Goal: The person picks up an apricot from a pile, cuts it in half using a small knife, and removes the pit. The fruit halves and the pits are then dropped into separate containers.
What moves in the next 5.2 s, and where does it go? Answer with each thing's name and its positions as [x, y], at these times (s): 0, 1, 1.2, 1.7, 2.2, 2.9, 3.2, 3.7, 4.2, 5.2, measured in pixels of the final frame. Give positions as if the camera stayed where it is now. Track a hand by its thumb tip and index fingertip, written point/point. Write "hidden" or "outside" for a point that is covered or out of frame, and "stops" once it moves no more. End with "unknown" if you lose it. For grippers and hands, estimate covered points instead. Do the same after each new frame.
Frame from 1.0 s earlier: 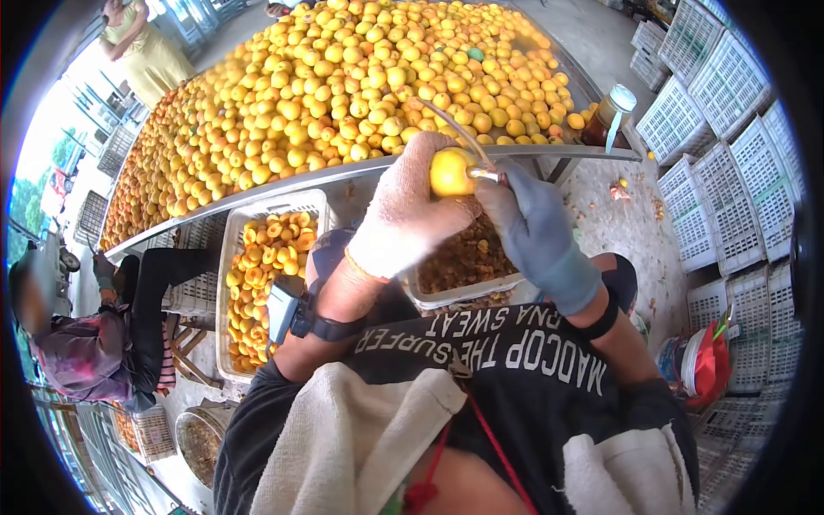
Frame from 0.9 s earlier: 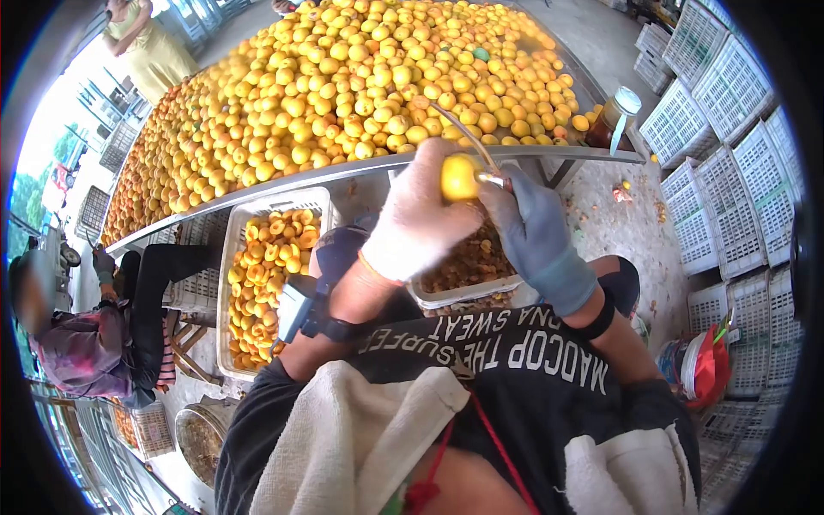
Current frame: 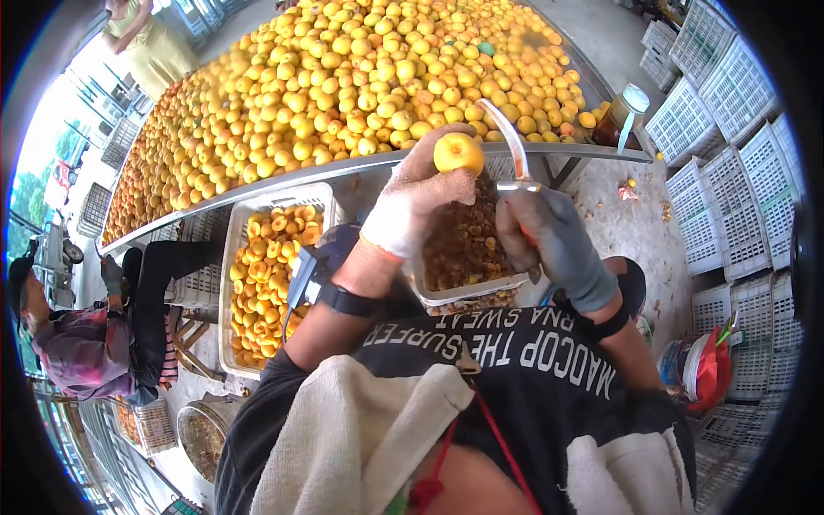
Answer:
yellow apricot: [458, 156] [503, 145] [497, 146] [494, 139] [421, 145] hidden hidden hidden hidden [490, 224]
small curved knife with red handle: [520, 171] [516, 186] [511, 183] [536, 179] [548, 132] [524, 143] [538, 147] [510, 169] [524, 179] [588, 123]
left hand: [468, 178]/[473, 142] [477, 130]/[514, 143] [459, 117]/[498, 128] [508, 151]/[498, 164] [422, 141]/[440, 168] [500, 177]/[514, 181] [521, 179]/[532, 176] [510, 184]/[539, 192] [494, 159]/[532, 168] [500, 193]/[516, 190]
right hand: [521, 191]/[516, 237] [502, 202]/[516, 191] [497, 196]/[514, 187] [516, 190]/[516, 181] [511, 171]/[513, 155] [508, 148]/[528, 167] [522, 148]/[538, 169] [528, 195]/[541, 184] [528, 180]/[542, 156] [535, 110]/[529, 150]

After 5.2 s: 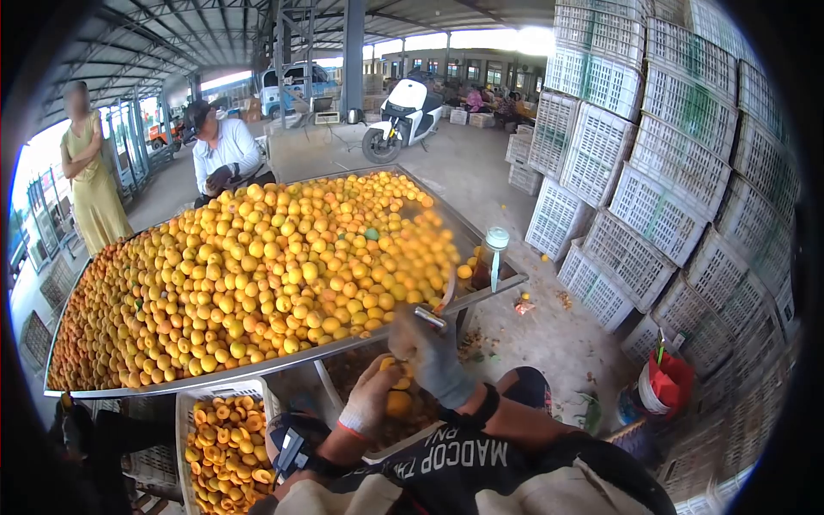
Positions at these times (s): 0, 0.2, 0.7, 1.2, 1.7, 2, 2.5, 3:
yellow apricot: [397, 391] [413, 396] [454, 411] [436, 416] [401, 404] [385, 397] [369, 391] [350, 390]
small curved knife with red handle: [438, 310] [469, 302] [505, 302] [473, 308] [453, 309] [436, 310] [367, 374] [413, 361]
left hand: [396, 370]/[408, 364] [416, 379]/[426, 367] [467, 405]/[472, 388] [454, 410]/[454, 394] [404, 385]/[414, 389] [385, 370]/[403, 377] [364, 367]/[363, 355] [348, 368]/[354, 365]
right hand: [402, 316]/[405, 341] [436, 306]/[444, 340] [480, 315]/[492, 348] [448, 319]/[463, 348] [425, 316]/[434, 345] [402, 333]/[411, 350] [359, 375]/[358, 359] [406, 370]/[405, 357]

